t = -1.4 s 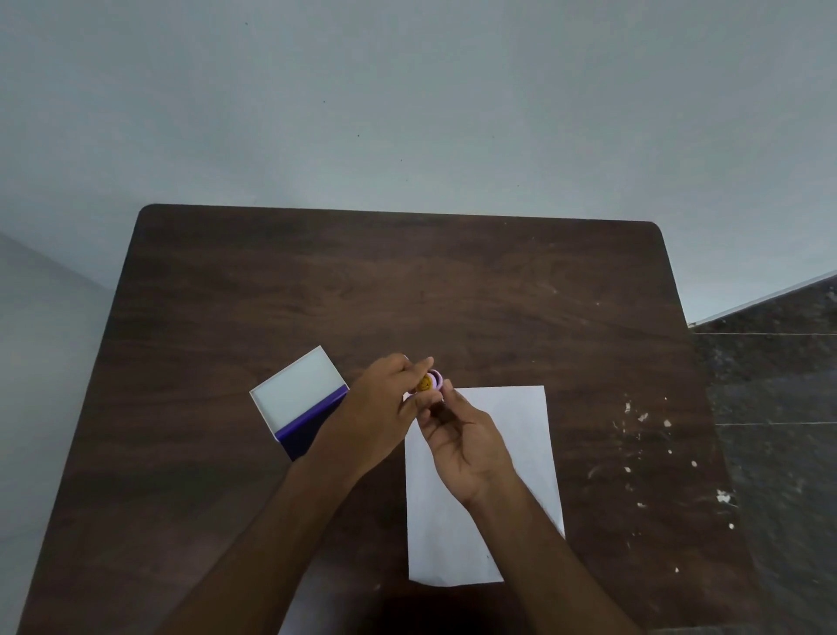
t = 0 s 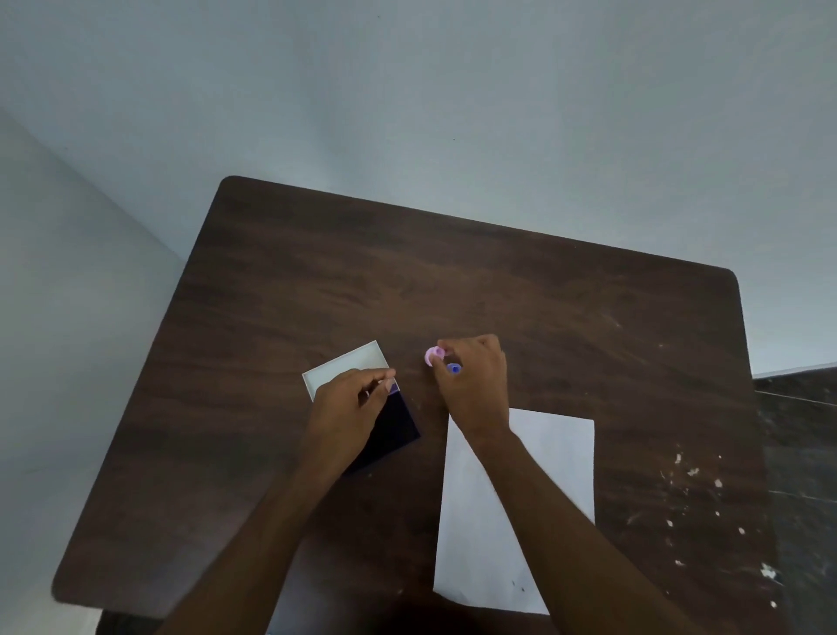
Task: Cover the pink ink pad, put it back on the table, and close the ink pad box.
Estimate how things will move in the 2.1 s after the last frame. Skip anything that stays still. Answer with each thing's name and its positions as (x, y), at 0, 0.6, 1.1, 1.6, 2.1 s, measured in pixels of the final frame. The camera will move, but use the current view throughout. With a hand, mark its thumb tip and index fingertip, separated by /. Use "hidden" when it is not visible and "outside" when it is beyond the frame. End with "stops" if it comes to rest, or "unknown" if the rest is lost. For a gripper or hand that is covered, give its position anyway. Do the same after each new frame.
white and purple ink pad box: (365, 406) (365, 406) (351, 410) (358, 432) (361, 435)
left hand: (385, 379)/(390, 369) (341, 386)/(349, 373) (302, 411)/(299, 397) (293, 433)/(297, 412) (317, 442)/(315, 428)
right hand: (434, 348)/(441, 350) (425, 357)/(435, 351) (380, 384)/(379, 365) (411, 373)/(402, 369) (416, 393)/(412, 397)

